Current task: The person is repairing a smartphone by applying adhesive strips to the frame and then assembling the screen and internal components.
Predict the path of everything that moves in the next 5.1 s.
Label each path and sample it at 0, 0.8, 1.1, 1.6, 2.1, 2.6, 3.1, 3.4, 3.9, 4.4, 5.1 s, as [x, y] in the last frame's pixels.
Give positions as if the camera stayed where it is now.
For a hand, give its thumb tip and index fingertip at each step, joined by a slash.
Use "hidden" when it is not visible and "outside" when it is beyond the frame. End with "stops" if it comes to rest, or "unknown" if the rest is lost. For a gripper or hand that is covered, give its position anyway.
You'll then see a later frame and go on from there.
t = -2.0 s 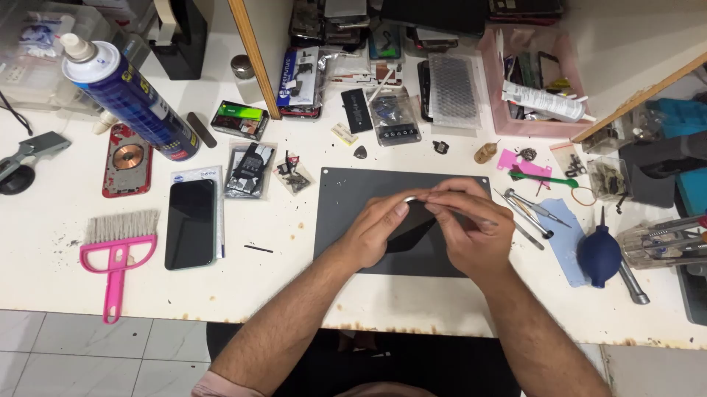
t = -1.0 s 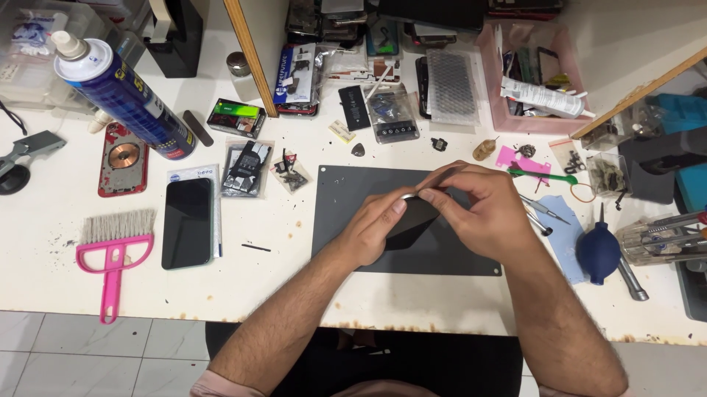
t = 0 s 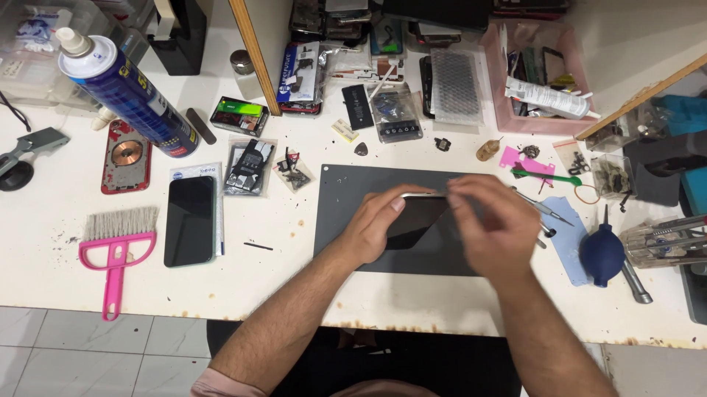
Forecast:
flat metal pry tool: hidden [460, 196] [453, 213] [442, 242] [447, 235] [460, 231] [463, 220] [438, 235] [430, 235] [442, 168] [427, 184]
left hand: [399, 192]/[434, 191] [401, 195]/[434, 194] [397, 196]/[428, 199] [403, 194]/[434, 193] [405, 198]/[425, 192] [406, 196]/[425, 190] [406, 198]/[426, 192] [407, 191]/[428, 185] [411, 193]/[431, 189] [396, 186]/[416, 192] [408, 184]/[414, 196]
right hand: [452, 194]/[453, 190] [443, 200]/[439, 196] [439, 198]/[432, 195] [436, 210]/[428, 204] [440, 211]/[432, 201] [438, 200]/[432, 199] [431, 194]/[426, 191] [432, 204]/[420, 199] [436, 212]/[419, 200] [454, 191]/[452, 184] [435, 201]/[424, 194]

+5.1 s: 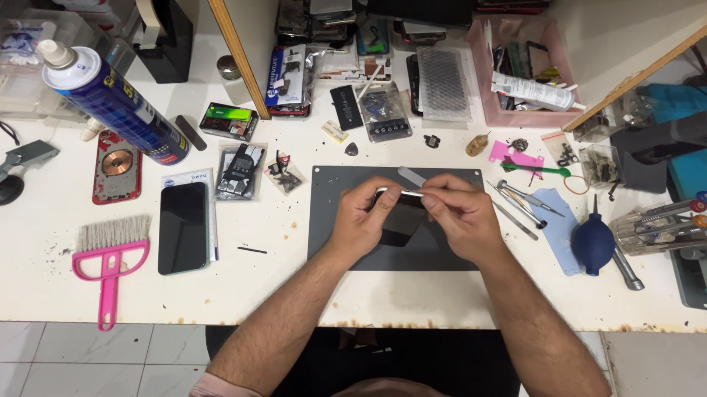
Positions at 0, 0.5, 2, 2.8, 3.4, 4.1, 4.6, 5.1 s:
white smartphone with black screen: [402, 215] [401, 214] [415, 223] [408, 218] [421, 205] [392, 204] [396, 218] [389, 213]
left hand: [396, 182]/[404, 193] [393, 178]/[413, 181] [426, 223]/[423, 196] [394, 218]/[424, 215] [368, 170]/[420, 189] [391, 180]/[423, 182] [387, 187]/[423, 191] [378, 174]/[420, 181]
right hand: [425, 198]/[414, 191] [428, 196]/[420, 189] [450, 199]/[446, 177] [429, 215]/[426, 199] [432, 212]/[446, 199] [376, 232]/[387, 213] [385, 235]/[398, 214] [375, 256]/[384, 235]

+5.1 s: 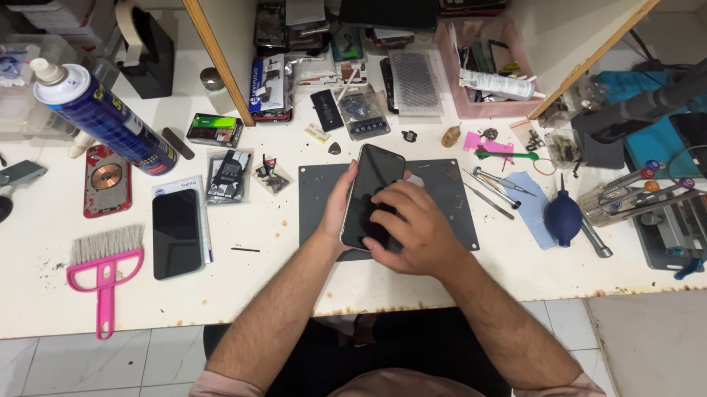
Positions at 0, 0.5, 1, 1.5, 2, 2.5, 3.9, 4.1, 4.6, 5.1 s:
white smartphone with black screen: [373, 197] [398, 196] [365, 191] [347, 191] [329, 184] [331, 185] [342, 184] [343, 181] [346, 168] [354, 171]
silver precision screwdriver with black cap: [496, 191] [496, 191] [496, 191] [496, 191] [496, 191] [497, 180] [488, 205] [485, 204] [411, 208] [396, 214]
left hand: [360, 162]/[399, 166] [371, 145]/[434, 157] [353, 163]/[383, 172] [337, 161]/[365, 169] [301, 156]/[342, 155] [307, 160]/[343, 162] [352, 189]/[347, 170] [353, 195]/[348, 170] [361, 191]/[355, 163] [366, 193]/[359, 169]
right hand: [363, 237]/[369, 216] [401, 291]/[394, 219] [479, 176]/[495, 126] [494, 196]/[490, 181] [519, 173]/[519, 160] [501, 193]/[505, 181] [482, 209]/[477, 198] [476, 206]/[470, 195] [401, 204]/[397, 196] [381, 212]/[385, 207]

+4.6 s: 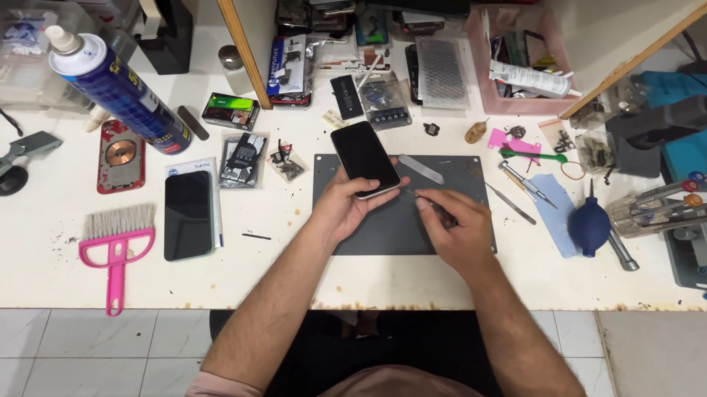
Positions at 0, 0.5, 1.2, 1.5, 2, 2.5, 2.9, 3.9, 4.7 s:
silver precision screwdriver with black cap: [435, 208] [418, 214] [418, 215] [418, 214] [419, 215] [410, 225] [403, 226] stops
right hand: [421, 202]/[417, 193] [399, 208]/[403, 203] [400, 207]/[403, 203] [400, 207]/[404, 203] [401, 208]/[405, 203] [404, 223]/[404, 210] [402, 227]/[401, 215] [399, 225]/[406, 208] [410, 218]/[399, 229]

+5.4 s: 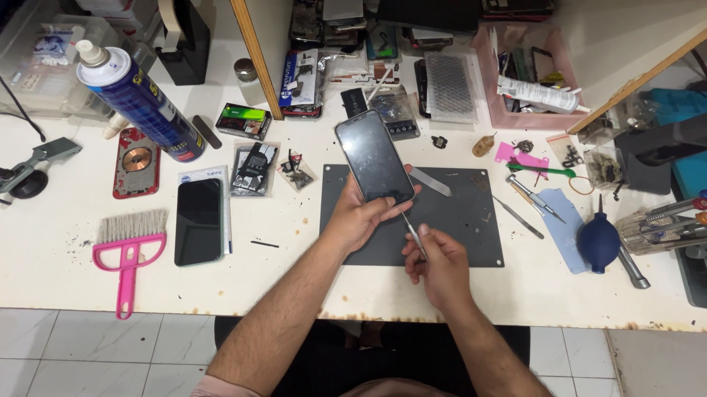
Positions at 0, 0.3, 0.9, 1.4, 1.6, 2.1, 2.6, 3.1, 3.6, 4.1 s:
silver precision screwdriver with black cap: [415, 237] [414, 235] [415, 234] [413, 232] [412, 231] [413, 233] [414, 234] [413, 232] [450, 229] [491, 204]
right hand: [421, 227]/[408, 237] [409, 234]/[408, 233] [405, 240]/[410, 235] [410, 233]/[409, 229] [415, 231]/[407, 240] [407, 237]/[410, 234] [407, 238]/[411, 236] [414, 232]/[406, 238] [450, 237]/[451, 228] [495, 213]/[487, 204]

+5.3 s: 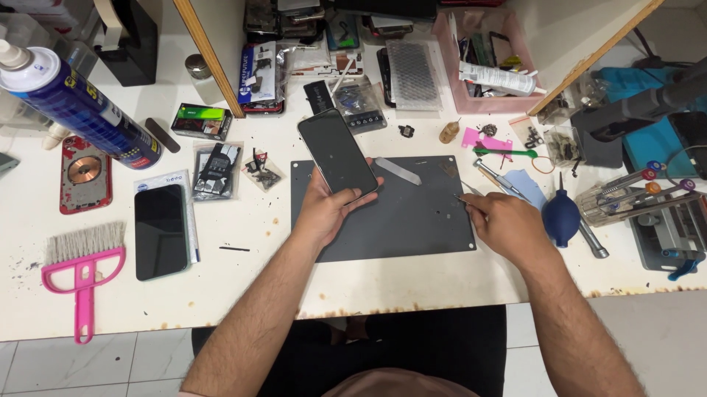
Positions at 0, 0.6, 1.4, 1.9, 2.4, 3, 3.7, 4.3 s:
white smartphone with black screen: [337, 156] [338, 156] [335, 156] [335, 156] [336, 159] [343, 163] stops
silver precision screwdriver with black cap: [470, 204] [438, 207] [416, 216] [414, 214] [424, 208] [400, 215] stops
right hand: [474, 211]/[467, 199] [441, 211]/[433, 199] [425, 224]/[409, 210] [424, 220]/[410, 211] [410, 206]/[402, 198] [384, 205]/[379, 197] [379, 208]/[370, 201] [378, 210]/[370, 203]

